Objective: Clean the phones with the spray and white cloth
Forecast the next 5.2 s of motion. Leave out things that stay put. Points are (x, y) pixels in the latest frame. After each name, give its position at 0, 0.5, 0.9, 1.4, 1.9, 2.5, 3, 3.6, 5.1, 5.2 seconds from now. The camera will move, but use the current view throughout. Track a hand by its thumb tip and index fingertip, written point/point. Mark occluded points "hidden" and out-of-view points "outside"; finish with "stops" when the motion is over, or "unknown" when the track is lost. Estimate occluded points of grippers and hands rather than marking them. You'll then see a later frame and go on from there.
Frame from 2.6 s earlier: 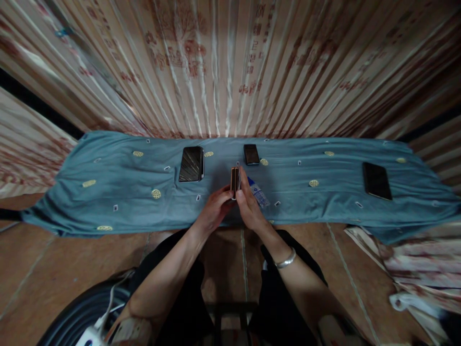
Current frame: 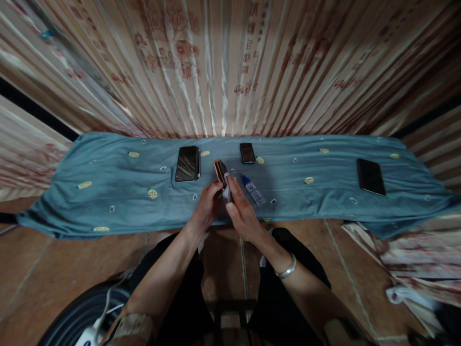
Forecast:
black flip phone with rose-gold edges: (220, 174) (218, 172) (225, 176) (231, 179) (222, 174) (222, 172) (232, 182) (238, 193) (239, 187) (238, 186)
small white cloth: (228, 188) (228, 186) (235, 183) (242, 181) (236, 190) (233, 190) (239, 175) (240, 180) (247, 181) (245, 180)
left hand: (223, 183)/(225, 184) (218, 179)/(221, 179) (222, 183)/(228, 181) (227, 186)/(235, 185) (217, 181)/(223, 179) (218, 181)/(224, 179) (234, 192)/(236, 190) (241, 199)/(244, 191) (238, 197)/(241, 188) (237, 195)/(239, 187)
right hand: (226, 204)/(226, 175) (227, 200)/(227, 176) (239, 189)/(233, 171) (252, 178)/(239, 167) (246, 182)/(231, 175) (240, 187)/(231, 175) (239, 185)/(237, 167) (247, 184)/(239, 167) (246, 180)/(239, 170) (244, 181)/(240, 171)

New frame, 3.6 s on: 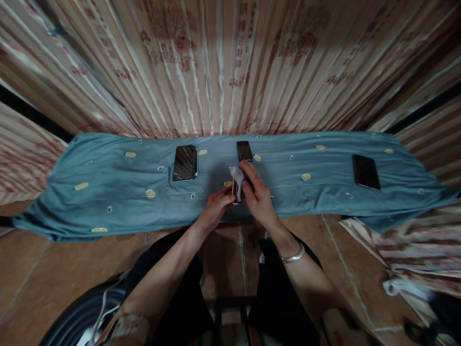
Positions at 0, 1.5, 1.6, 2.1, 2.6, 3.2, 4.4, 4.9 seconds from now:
black flip phone with rose-gold edges: (235, 190) (236, 184) (235, 183) (222, 174) (218, 173) (219, 172) (234, 184) (238, 187)
small white cloth: (237, 178) (244, 179) (242, 178) (230, 189) (225, 187) (230, 187) (245, 183) (250, 176)
left hand: (238, 196)/(241, 188) (236, 195)/(238, 186) (234, 192)/(236, 185) (221, 182)/(226, 181) (221, 182)/(223, 182) (221, 179)/(223, 178) (243, 202)/(231, 176) (239, 202)/(232, 170)
right hand: (243, 181)/(236, 165) (243, 177)/(236, 168) (241, 179)/(237, 169) (235, 188)/(228, 174) (231, 190)/(223, 179) (235, 187)/(228, 180) (249, 177)/(239, 172) (247, 176)/(244, 171)

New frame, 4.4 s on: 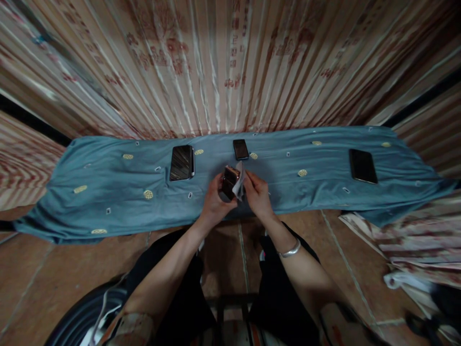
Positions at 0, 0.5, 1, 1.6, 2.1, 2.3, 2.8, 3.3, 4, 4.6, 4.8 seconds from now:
black flip phone with rose-gold edges: (229, 183) (233, 185) (231, 182) (228, 189) (226, 189) (226, 190) (219, 186) (226, 194) (219, 185) (217, 190) (215, 185)
small white cloth: (239, 181) (244, 174) (242, 195) (235, 176) (233, 175) (230, 180) (229, 191) (228, 184) (226, 188) (215, 193) (211, 194)
left hand: (239, 200)/(226, 175) (235, 200)/(226, 168) (238, 195)/(223, 169) (240, 202)/(228, 175) (236, 201)/(227, 176) (234, 200)/(227, 177) (227, 195)/(219, 173) (233, 205)/(230, 183) (229, 190)/(223, 178) (211, 173)/(225, 183) (206, 172)/(221, 186)
right hand: (243, 175)/(233, 170) (241, 174)/(239, 169) (238, 175)/(236, 180) (233, 177)/(227, 176) (235, 178)/(226, 174) (232, 182)/(224, 174) (229, 189)/(220, 181) (231, 189)/(222, 177) (229, 189)/(220, 180) (220, 200)/(211, 183) (216, 209)/(204, 189)

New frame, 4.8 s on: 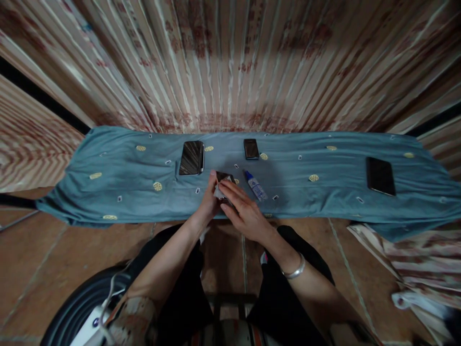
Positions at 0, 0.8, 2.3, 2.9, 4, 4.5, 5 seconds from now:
black flip phone with rose-gold edges: (224, 182) (224, 184) (249, 200) (251, 202) (242, 200) (237, 197) (235, 198)
small white cloth: (220, 190) (227, 188) hidden hidden hidden (237, 174) (229, 180)
left hand: (216, 168)/(230, 183) (213, 173)/(233, 175) (240, 192)/(255, 201) (245, 200)/(262, 208) (231, 194)/(251, 202) (224, 187)/(247, 194) (224, 183)/(241, 182)
right hand: (224, 205)/(214, 185) (226, 202)/(219, 182) (263, 170)/(259, 173) (259, 170)/(259, 180) unknown

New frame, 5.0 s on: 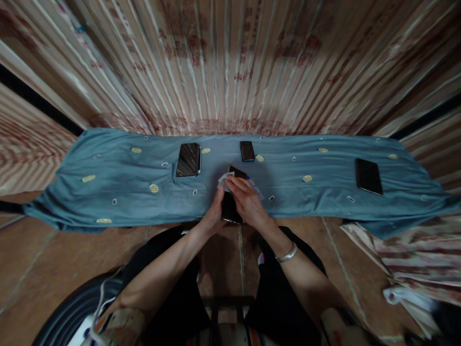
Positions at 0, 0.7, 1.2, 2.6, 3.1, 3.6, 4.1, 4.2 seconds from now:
black flip phone with rose-gold edges: (232, 199) (218, 181) (232, 200) (233, 196) (231, 191) (228, 193) (234, 196) (236, 197)
small white cloth: (226, 182) (212, 195) (224, 179) (233, 171) (237, 169) (229, 174) (232, 170) (237, 168)
left hand: (221, 185)/(238, 183) (203, 177)/(228, 182) (225, 187)/(233, 180) (231, 189)/(239, 185) (223, 185)/(236, 185) (219, 183)/(231, 180) unknown
right hand: (236, 192)/(222, 180) (220, 208)/(205, 199) (232, 189)/(222, 175) (238, 186)/(229, 166) (242, 183)/(234, 164) (235, 190)/(224, 172) (236, 186)/(227, 168) (242, 183)/(234, 164)

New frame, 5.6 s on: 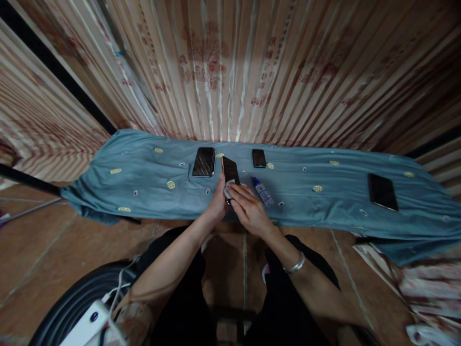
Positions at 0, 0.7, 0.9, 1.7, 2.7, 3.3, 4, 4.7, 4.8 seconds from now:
black flip phone with rose-gold edges: hidden (223, 176) (221, 176) (238, 183) (223, 173) (228, 175) (241, 186) stops
small white cloth: (229, 189) (232, 193) (233, 193) (234, 185) (230, 189) (236, 186) (250, 177) stops
right hand: (233, 201)/(223, 189) (234, 200)/(224, 195) (236, 199)/(225, 192) (241, 198)/(229, 184) (234, 205)/(225, 187) (234, 201)/(237, 179) (245, 191)/(253, 171) stops

